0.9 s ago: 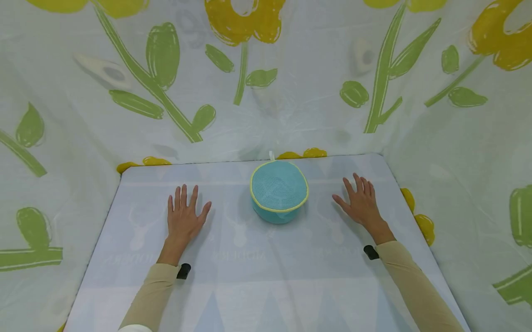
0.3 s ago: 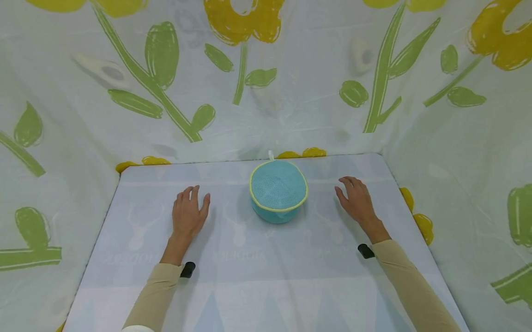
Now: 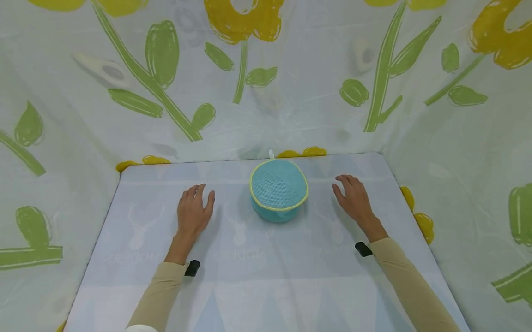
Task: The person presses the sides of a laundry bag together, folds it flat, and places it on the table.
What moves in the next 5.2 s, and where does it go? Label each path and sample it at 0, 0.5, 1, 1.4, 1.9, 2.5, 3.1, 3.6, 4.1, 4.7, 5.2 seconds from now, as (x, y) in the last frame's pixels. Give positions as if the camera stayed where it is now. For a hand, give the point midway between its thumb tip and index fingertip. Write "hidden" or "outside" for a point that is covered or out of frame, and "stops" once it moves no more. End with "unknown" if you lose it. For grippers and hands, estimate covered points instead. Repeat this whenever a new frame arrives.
round teal mesh laundry bag with yellow trim: (278, 188) (278, 188) (278, 188) (278, 188) (278, 188) (279, 188) (279, 190) (278, 196) (277, 203) (276, 213) (275, 220)
left hand: (206, 190) (216, 188) (226, 185) (235, 183) (245, 182) (252, 183) (252, 188) (250, 193) (249, 199) (247, 209) (246, 216)
right hand: (334, 184) (327, 181) (320, 179) (313, 178) (308, 179) (304, 181) (304, 182) (301, 187) (301, 194) (301, 204) (300, 213)

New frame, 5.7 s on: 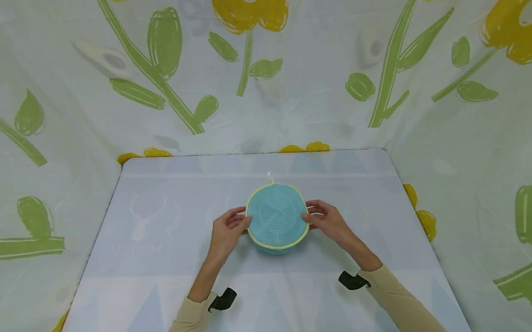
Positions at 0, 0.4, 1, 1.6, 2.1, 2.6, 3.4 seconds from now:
left hand: (247, 214) (248, 216) (248, 218) (248, 219) (248, 219) (255, 222) (263, 228)
right hand: (301, 212) (301, 213) (299, 215) (298, 217) (298, 216) (294, 219) (290, 225)

